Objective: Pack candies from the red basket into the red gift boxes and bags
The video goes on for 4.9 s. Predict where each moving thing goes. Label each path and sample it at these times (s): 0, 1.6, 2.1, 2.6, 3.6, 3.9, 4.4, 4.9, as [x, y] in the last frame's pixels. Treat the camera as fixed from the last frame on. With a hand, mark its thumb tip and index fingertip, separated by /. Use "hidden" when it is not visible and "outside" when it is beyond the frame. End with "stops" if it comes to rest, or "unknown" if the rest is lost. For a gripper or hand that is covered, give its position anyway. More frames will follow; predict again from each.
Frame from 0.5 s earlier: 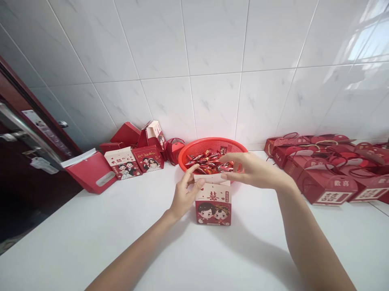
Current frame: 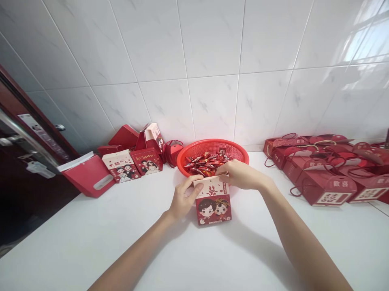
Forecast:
cream and red gift box with cartoon faces: [213, 201] outside outside stops
red gift box with bride and groom and gold lettering: [146, 162] [146, 162] [146, 162] [146, 162] [152, 165] [178, 185] [217, 218] [224, 210]
left hand: [202, 184]/[203, 180] [211, 210]/[212, 205] [209, 211]/[211, 209] [173, 180]/[176, 178] [136, 162]/[144, 159] [163, 183]/[179, 175] [219, 198]/[225, 181] [217, 207]/[229, 217]
right hand: [223, 178]/[227, 183] outside unknown

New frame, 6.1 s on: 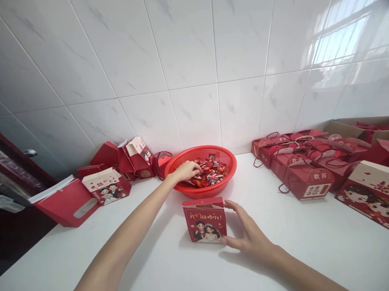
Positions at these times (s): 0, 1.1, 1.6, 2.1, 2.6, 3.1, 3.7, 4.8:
red candy packet with white round emblem: hidden [192, 165] [192, 162] [196, 165] [196, 169] [180, 171] [190, 196] hidden
flat orange-red candy packet: hidden [213, 161] [211, 160] [209, 160] [208, 164] [220, 160] [212, 184] [212, 180]
left hand: [199, 172]/[202, 174] [195, 159]/[196, 157] [191, 158]/[191, 156] [197, 160]/[196, 157] [198, 160]/[199, 161] [176, 157]/[181, 155] [185, 185]/[190, 183] [195, 205]/[203, 203]
right hand: [223, 238]/[224, 203] [208, 166]/[207, 153] [209, 155]/[211, 156] [207, 155]/[208, 156] [204, 159]/[206, 159] [217, 158]/[217, 156] [207, 197]/[208, 193] [206, 191]/[203, 183]

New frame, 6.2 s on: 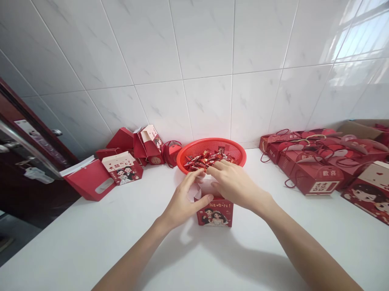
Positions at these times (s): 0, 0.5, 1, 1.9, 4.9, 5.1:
red gift box with bride and groom and gold lettering: [215, 210] [214, 205] [214, 200] [217, 203] [346, 193] [346, 193]
plain red gift box with oval window: [88, 179] [88, 179] [88, 179] [88, 179] [131, 177] [186, 191]
left hand: [210, 194]/[206, 170] [208, 187]/[207, 173] [204, 182]/[201, 163] [207, 186]/[208, 184] [117, 152]/[114, 148] [177, 170]/[174, 160]
right hand: [215, 179]/[206, 177] [217, 190]/[215, 171] [224, 181]/[222, 180] [221, 179]/[222, 182] [242, 220]/[245, 233] [245, 217]/[246, 230]

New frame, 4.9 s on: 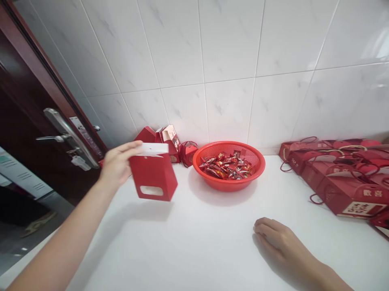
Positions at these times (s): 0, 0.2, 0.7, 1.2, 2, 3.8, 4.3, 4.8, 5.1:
plain red gift box with oval window: [153, 172] [202, 192] [223, 207] stops
left hand: [145, 148]/[141, 145] [197, 170]/[193, 160] [210, 173]/[212, 173] [221, 179]/[226, 181] [225, 179]/[229, 174] [232, 174]/[234, 173] [228, 178]/[229, 171] [232, 161]/[234, 161] [234, 151]/[231, 153]
right hand: [259, 230]/[261, 245] [262, 228]/[262, 242] [262, 227]/[261, 235] [263, 225]/[262, 233] [263, 228]/[262, 235] [243, 145]/[245, 149] [244, 145]/[246, 147] stops

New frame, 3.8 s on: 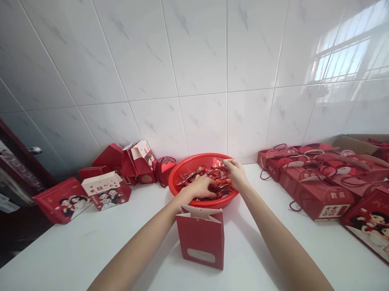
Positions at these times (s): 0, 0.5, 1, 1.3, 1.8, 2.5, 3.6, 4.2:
left hand: [215, 191]/[217, 189] [211, 195]/[212, 187] [213, 176]/[215, 176] [214, 166]/[211, 168] [208, 164]/[209, 162] [212, 185]/[217, 183] [209, 166]/[212, 159] [213, 161]/[209, 154]

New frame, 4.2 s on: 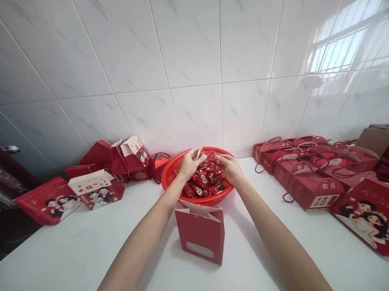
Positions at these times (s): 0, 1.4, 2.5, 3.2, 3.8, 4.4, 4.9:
plain red gift box with oval window: [201, 234] [201, 234] [201, 234] [201, 234] [205, 228] [206, 223] [207, 222]
bunch of red and white candy packets: [208, 158] [213, 157] [216, 152] [197, 164] [198, 187] [209, 184] [208, 186]
left hand: [207, 156]/[204, 149] [204, 172]/[203, 173] [202, 152]/[200, 153] [182, 178]/[182, 165] [201, 207]/[205, 201] [202, 215]/[207, 192] [200, 213]/[204, 185]
right hand: [214, 155]/[219, 156] [219, 151]/[224, 154] [222, 149]/[226, 154] [208, 155]/[212, 151] [206, 173]/[209, 170] [215, 183]/[215, 184] [207, 188]/[206, 191]

